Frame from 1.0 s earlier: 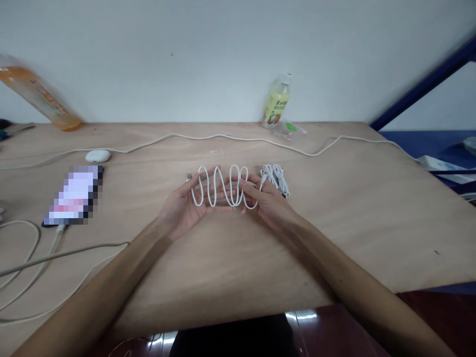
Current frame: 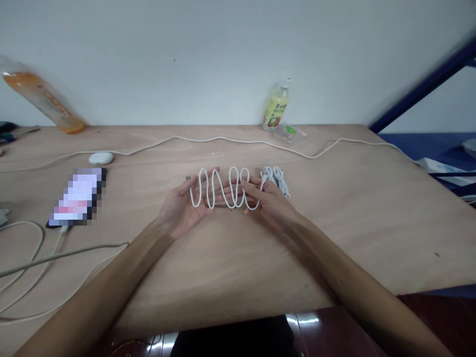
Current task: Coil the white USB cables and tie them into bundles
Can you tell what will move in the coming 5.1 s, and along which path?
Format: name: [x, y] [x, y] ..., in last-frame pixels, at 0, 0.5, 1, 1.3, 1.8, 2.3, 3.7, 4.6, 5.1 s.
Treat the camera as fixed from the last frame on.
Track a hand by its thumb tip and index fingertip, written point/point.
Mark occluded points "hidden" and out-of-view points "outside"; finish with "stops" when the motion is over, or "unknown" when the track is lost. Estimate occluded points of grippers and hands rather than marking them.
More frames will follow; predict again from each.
white USB cable: [222, 189] [223, 190] [224, 190] [225, 189] [226, 191] [226, 192] [226, 198] [222, 204] [225, 211]
left hand: [202, 173]/[219, 166] [202, 176]/[219, 169] [205, 177]/[221, 170] [201, 175]/[221, 171] [189, 169]/[222, 173] [185, 168]/[223, 176] [180, 167]/[225, 178] [190, 169]/[227, 181] [194, 170]/[224, 181]
right hand: [234, 182]/[230, 184] [235, 183]/[228, 188] [238, 181]/[232, 189] [239, 180]/[232, 187] [240, 181]/[230, 187] [246, 172]/[228, 183] [257, 167]/[225, 179] [226, 198]/[224, 190] [217, 206]/[216, 205]

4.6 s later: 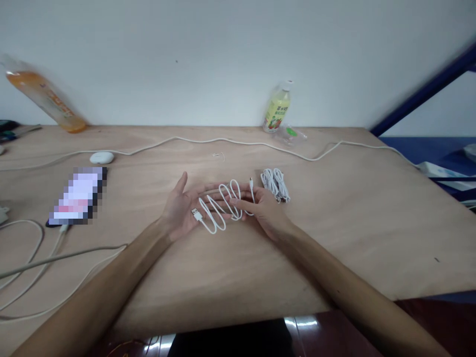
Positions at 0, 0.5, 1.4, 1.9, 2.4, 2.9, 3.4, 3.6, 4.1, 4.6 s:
white USB cable: [222, 205] [224, 213] [226, 223] [225, 227] [245, 203] [249, 206] [239, 210] [235, 207] [229, 193] [225, 194]
left hand: [190, 170]/[227, 183] [195, 171]/[224, 183] [209, 181]/[219, 183] [208, 182]/[225, 186] [201, 186]/[206, 214] [232, 200]/[254, 220] [236, 199]/[245, 186] [231, 196]/[240, 181] [218, 189]/[226, 171] [214, 187]/[228, 178]
right hand: [226, 200]/[224, 192] [217, 207]/[216, 206] [205, 226]/[212, 222] [214, 228]/[217, 225] [232, 189]/[240, 192] [242, 185]/[251, 194] [236, 195]/[235, 199] [231, 192]/[231, 198] [240, 184]/[233, 178] [240, 184]/[231, 190]

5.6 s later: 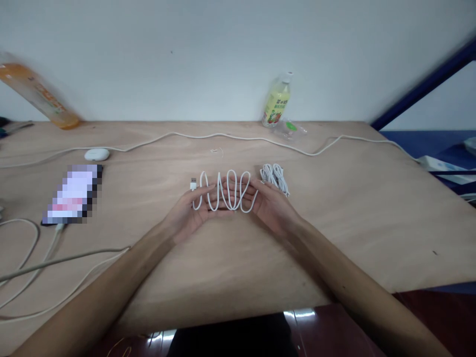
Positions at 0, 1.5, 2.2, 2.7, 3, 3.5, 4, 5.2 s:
white USB cable: [225, 191] [222, 208] [231, 215] [236, 216] [232, 213] [223, 213] [224, 223] [232, 215]
left hand: [217, 186]/[231, 180] [249, 231]/[235, 221] [247, 225]/[248, 220] [239, 203]/[231, 227] [236, 202]/[231, 222] [224, 199]/[220, 222] [225, 207]/[222, 228] [231, 206]/[226, 218]
right hand: [243, 175]/[234, 180] [230, 196]/[216, 186] [235, 200]/[241, 216] [234, 201]/[237, 216] [236, 198]/[240, 215] [226, 205]/[223, 217] [223, 201]/[228, 230] [226, 198]/[235, 224]

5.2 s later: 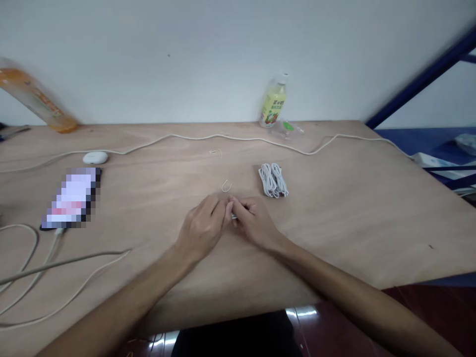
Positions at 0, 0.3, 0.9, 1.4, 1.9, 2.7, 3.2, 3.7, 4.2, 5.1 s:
white USB cable: [232, 215] [224, 211] [235, 209] [236, 210] [236, 219] [236, 215] [203, 182] [203, 180] [208, 182] [221, 190]
white twist tie: [226, 185] [226, 185] [226, 185] [226, 185] [226, 185] [226, 185] [224, 189] [220, 187] [221, 187] [218, 191]
left hand: [231, 206]/[227, 218] [223, 196]/[219, 222] [236, 212]/[235, 215] [233, 207]/[239, 219] [246, 208]/[237, 226] [247, 208]/[236, 226] [209, 171]/[205, 196] [207, 171]/[206, 195] [215, 177]/[210, 198] [227, 188]/[218, 210]
right hand: [226, 198]/[236, 224] [227, 201]/[224, 213] [236, 191]/[251, 213] [233, 196]/[238, 210] [236, 204]/[245, 222] [233, 198]/[244, 216] [224, 190]/[223, 192] [225, 186]/[223, 191] [227, 186]/[226, 192] [223, 191]/[227, 196]

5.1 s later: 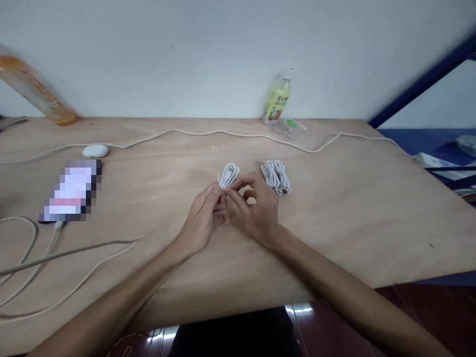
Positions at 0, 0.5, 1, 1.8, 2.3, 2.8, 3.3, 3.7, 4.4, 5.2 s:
white USB cable: [225, 184] [226, 188] [225, 187] [231, 192] [230, 192] [230, 194] [231, 202] [230, 206] [236, 195] [238, 196]
white twist tie: [221, 186] [225, 193] [228, 196] [230, 198] [232, 194] [232, 193] [232, 194] [234, 193] [239, 193] [241, 187]
left hand: [231, 182]/[221, 205] [230, 181]/[216, 211] [231, 181]/[212, 209] [237, 185]/[219, 211] [230, 191]/[232, 193] [238, 186]/[237, 190] [237, 190]/[239, 180] [237, 193]/[239, 194] [241, 198]/[242, 204] [244, 200]/[238, 189]
right hand: [226, 186]/[230, 191] [221, 190]/[226, 181] [236, 183]/[233, 195] [223, 186]/[238, 205] [225, 180]/[237, 204] [231, 185]/[239, 203] [231, 189]/[240, 206] [231, 193]/[230, 206] [237, 187]/[249, 202] [238, 182]/[248, 201]

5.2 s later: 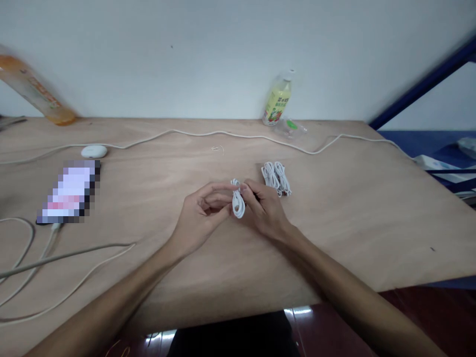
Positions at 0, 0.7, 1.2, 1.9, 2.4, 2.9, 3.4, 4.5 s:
white USB cable: [237, 198] [232, 199] [230, 206] [232, 199] [233, 208] [237, 203] [233, 196] [230, 191]
white twist tie: [240, 189] [236, 194] [234, 196] [236, 196] [233, 195] [241, 191] [237, 194] [234, 192]
left hand: [243, 203]/[238, 191] [240, 196]/[230, 188] [239, 194]/[233, 195] [242, 199]/[237, 204] [238, 191]/[232, 191] [243, 207]/[243, 200] [244, 198]/[243, 213] [234, 196]/[242, 200]
right hand: [237, 184]/[248, 204] [234, 190]/[244, 209] [234, 193]/[240, 213] [235, 192]/[245, 209] [231, 192]/[243, 211] [235, 186]/[243, 207] [235, 187]/[242, 207] [233, 186]/[235, 196]

